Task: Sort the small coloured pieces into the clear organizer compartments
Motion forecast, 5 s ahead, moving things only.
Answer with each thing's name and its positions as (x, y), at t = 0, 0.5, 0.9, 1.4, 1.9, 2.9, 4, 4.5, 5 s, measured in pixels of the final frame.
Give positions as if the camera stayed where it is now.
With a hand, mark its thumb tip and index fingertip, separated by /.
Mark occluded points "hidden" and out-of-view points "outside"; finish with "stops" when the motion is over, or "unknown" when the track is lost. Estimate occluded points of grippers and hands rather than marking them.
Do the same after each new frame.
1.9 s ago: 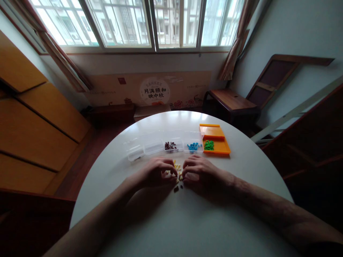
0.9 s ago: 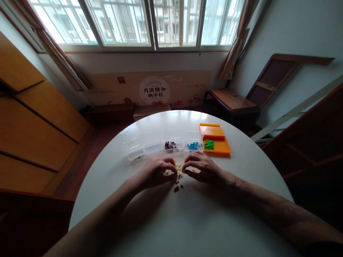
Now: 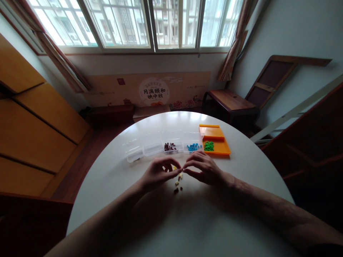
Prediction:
dark brown block: (176, 191) (176, 191) (176, 191) (176, 191) (176, 191) (176, 191) (176, 187) (169, 148) hidden
small dark brown piece: (182, 170) (166, 148) hidden hidden hidden hidden hidden hidden hidden
left hand: (182, 171)/(180, 170) (166, 148)/(165, 148) (165, 150)/(166, 147) (173, 169)/(173, 170) (179, 174)/(178, 174) (170, 161)/(171, 162) (177, 188)/(179, 190) (169, 150)/(169, 149) (182, 171)/(181, 172)
right hand: (184, 171)/(185, 170) (185, 171)/(184, 172) (183, 174)/(181, 173) (182, 180)/(180, 177) (183, 171)/(183, 171) (184, 175)/(182, 173) (184, 183)/(182, 183) (182, 178)/(183, 178) (185, 168)/(184, 168)

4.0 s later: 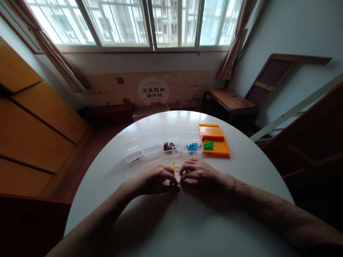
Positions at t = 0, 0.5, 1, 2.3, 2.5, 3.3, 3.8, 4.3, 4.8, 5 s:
dark brown block: (175, 188) (168, 148) hidden hidden hidden hidden hidden hidden hidden hidden
left hand: (176, 188)/(178, 190) (168, 150)/(168, 149) (181, 171)/(180, 173) (171, 159)/(171, 156) (175, 169)/(176, 160) (172, 178)/(174, 165) (174, 180)/(176, 171) (174, 179)/(176, 171) (176, 176)/(176, 171) (179, 174)/(178, 171)
right hand: (183, 183)/(181, 183) (181, 178)/(182, 178) (184, 168)/(184, 168) (190, 164)/(192, 167) (194, 167)/(196, 169) (192, 181)/(188, 172) (183, 176)/(182, 177) (183, 177)/(181, 177) (182, 175)/(182, 176) (182, 173)/(181, 174)

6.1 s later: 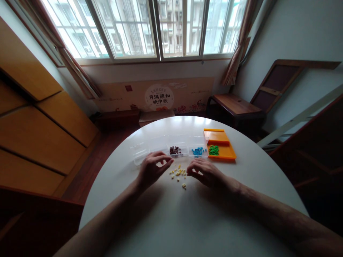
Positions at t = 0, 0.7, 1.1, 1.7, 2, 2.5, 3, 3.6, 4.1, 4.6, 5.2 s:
small yellow block: (184, 186) (184, 186) (184, 186) (184, 186) (184, 186) (184, 183) (185, 180) (186, 174) (175, 162) (167, 158) (158, 153)
left hand: (173, 161)/(172, 163) (155, 151)/(156, 153) (157, 152)/(158, 152) (186, 174)/(184, 174) (185, 173)/(184, 175) (160, 152)/(159, 154) (168, 158)/(168, 160) (185, 175)/(185, 175) (174, 163)/(174, 164) (160, 152)/(158, 152) (179, 179)/(179, 176)
right hand: (189, 174)/(189, 175) (191, 171)/(190, 172) (193, 168)/(189, 170) (190, 173)/(190, 171) (189, 175)/(191, 171) (187, 188)/(184, 185) (187, 182)/(186, 183) (188, 175)/(188, 174) (187, 177)/(189, 173) (187, 180)/(187, 176) (187, 178)/(183, 175)

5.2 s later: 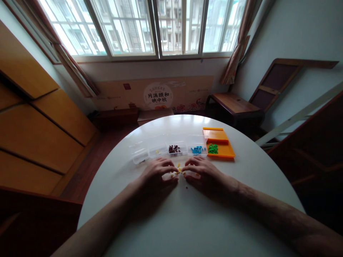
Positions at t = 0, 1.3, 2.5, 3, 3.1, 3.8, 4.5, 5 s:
left hand: (177, 178)/(178, 174) (176, 177)/(177, 178) (163, 157)/(164, 158) (173, 176)/(172, 177) (173, 175)/(172, 177) (165, 160)/(165, 161) stops

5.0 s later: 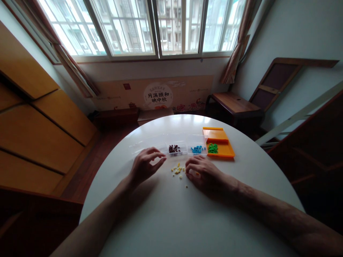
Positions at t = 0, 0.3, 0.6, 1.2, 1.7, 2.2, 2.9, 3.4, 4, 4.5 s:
left hand: (165, 158)/(165, 158) (175, 178)/(175, 177) (174, 175)/(174, 178) (152, 149)/(153, 149) (176, 171)/(176, 170) (181, 179)/(181, 178) (157, 152)/(157, 150) (177, 174)/(178, 173) (178, 170)/(179, 171) (184, 171)/(183, 172)
right hand: (188, 173)/(187, 176) (188, 173)/(187, 175) (188, 174)/(187, 175) (188, 175)/(188, 176) (188, 174)/(187, 175) (188, 174)/(186, 175) (188, 176)/(184, 174) (187, 177)/(178, 172) (185, 177)/(183, 173) (185, 172)/(187, 171)

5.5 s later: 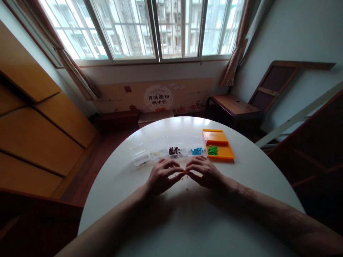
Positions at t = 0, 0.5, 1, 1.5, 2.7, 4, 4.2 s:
small yellow piece: (185, 172) (173, 164) (156, 154) hidden hidden hidden hidden
left hand: (183, 173)/(184, 172) (172, 163)/(172, 164) (154, 154)/(154, 155) (165, 162)/(165, 162) (169, 161)/(168, 162) (161, 156)/(162, 154) (172, 168)/(174, 168)

